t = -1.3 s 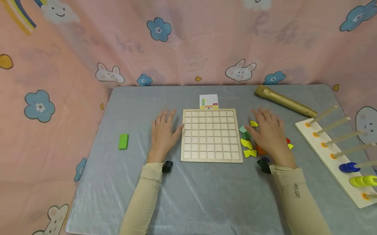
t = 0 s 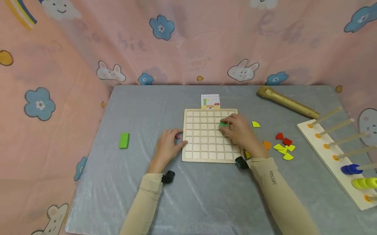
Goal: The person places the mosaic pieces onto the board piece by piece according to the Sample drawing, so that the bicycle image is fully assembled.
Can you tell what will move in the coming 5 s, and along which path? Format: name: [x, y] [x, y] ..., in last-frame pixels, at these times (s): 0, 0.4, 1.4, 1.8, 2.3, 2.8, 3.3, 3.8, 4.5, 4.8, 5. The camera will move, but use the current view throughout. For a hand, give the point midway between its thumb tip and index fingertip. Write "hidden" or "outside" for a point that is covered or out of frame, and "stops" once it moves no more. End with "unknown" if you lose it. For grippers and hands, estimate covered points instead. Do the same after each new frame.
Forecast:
green square mosaic piece: [223, 125] [203, 123] [197, 126] stops
green square mosaic piece: [249, 137] [249, 137] [249, 137] [249, 137] [249, 137] [249, 137] [250, 138] [241, 134] [202, 130] [197, 132] [196, 133]
right hand: [225, 125] [205, 124] [200, 126] [202, 125] [228, 124] [253, 136] [253, 139] [245, 134] [207, 128] [202, 131] [201, 131]

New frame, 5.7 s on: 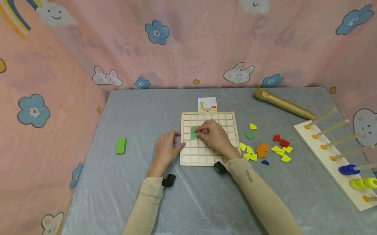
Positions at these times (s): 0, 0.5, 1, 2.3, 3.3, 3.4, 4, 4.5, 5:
green square mosaic piece: [250, 135] [250, 135] [250, 135] [213, 137] [195, 142] stops
right hand: [201, 133] [238, 131] [253, 136] [218, 137] [199, 144] [199, 143] [200, 143] [238, 127] [257, 126]

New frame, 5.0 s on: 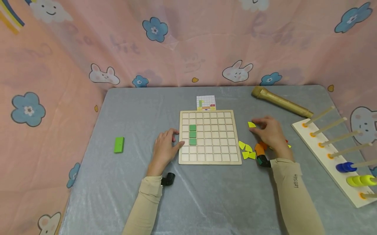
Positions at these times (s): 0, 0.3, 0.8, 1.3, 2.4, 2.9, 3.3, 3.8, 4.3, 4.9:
yellow quarter-circle mosaic piece: [252, 125] [251, 124] [248, 124] [222, 123] [199, 128] stops
yellow quarter-circle mosaic piece: [242, 145] [242, 145] [242, 145] [242, 145] [242, 145] [242, 145] [242, 145] [242, 145] [242, 144] [226, 137]
right hand: [255, 124] [255, 125] [251, 125] [226, 124] [204, 128] [208, 128] [230, 130] [244, 143] [244, 145] [228, 138]

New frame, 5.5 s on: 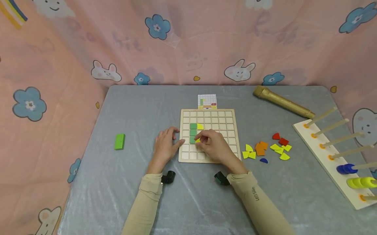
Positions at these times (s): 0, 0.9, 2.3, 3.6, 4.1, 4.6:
yellow quarter-circle mosaic piece: [198, 141] [185, 148] stops
yellow quarter-circle mosaic piece: [249, 148] [249, 148] hidden [245, 144] [221, 138] [200, 143]
right hand: [201, 142] [191, 146] [226, 136] [248, 144] [225, 138] [205, 140]

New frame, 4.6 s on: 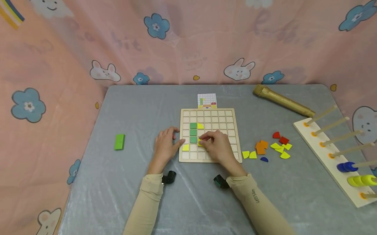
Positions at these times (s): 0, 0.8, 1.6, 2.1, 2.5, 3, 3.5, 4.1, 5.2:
yellow quarter-circle mosaic piece: [200, 143] [193, 148] stops
yellow quarter-circle mosaic piece: [246, 154] [246, 154] [246, 154] [246, 154] [246, 154] [245, 154] [244, 149] [212, 142] [186, 155]
right hand: [205, 140] [197, 146] [212, 139] [238, 138] [246, 146] [248, 154] [248, 150] [218, 141] [191, 153]

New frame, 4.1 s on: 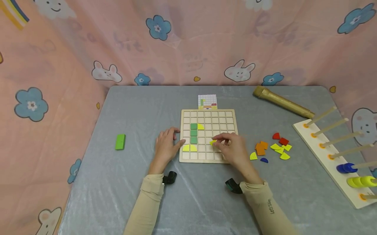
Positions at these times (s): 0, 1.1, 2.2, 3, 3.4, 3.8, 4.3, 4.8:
yellow quarter-circle mosaic piece: [213, 142] [186, 155] stops
yellow quarter-circle mosaic piece: [253, 156] [253, 156] [253, 156] [253, 156] [253, 156] [253, 155] [234, 149] [204, 155]
right hand: [218, 142] [191, 153] [193, 152] [233, 137] [251, 150] [253, 156] [236, 148] [208, 151]

